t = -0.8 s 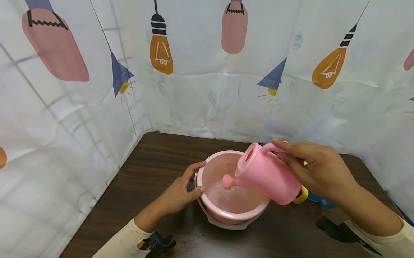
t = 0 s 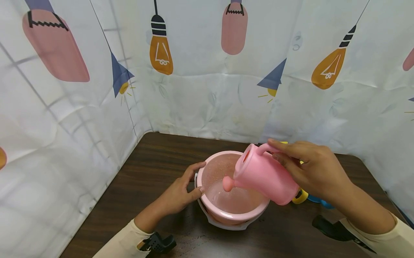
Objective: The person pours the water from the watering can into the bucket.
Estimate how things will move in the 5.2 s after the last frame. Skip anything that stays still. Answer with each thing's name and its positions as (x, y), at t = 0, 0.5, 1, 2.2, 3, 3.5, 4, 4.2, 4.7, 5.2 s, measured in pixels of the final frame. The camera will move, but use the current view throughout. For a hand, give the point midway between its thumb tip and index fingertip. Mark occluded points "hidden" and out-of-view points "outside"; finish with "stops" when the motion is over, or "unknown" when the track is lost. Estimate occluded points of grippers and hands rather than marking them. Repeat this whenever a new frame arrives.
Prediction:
pink watering can: (267, 175) (267, 175) (266, 176) (271, 177) (281, 180) (288, 187) (297, 188) (304, 185) (330, 172) (350, 165)
right hand: (266, 153) (264, 153) (263, 153) (280, 157) (301, 164) (314, 173) (329, 190) (338, 191) (362, 183) (381, 180)

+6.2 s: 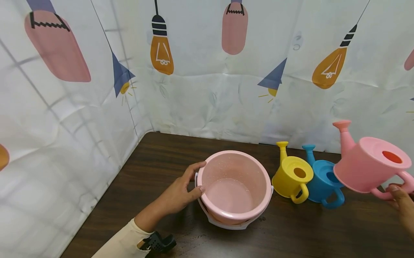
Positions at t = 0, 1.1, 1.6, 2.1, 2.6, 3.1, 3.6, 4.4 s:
pink watering can: (369, 166) (378, 170) (379, 172) (373, 177) (368, 181) (366, 184) (363, 186) (359, 187)
right hand: (384, 181) (399, 177) (397, 178) unknown

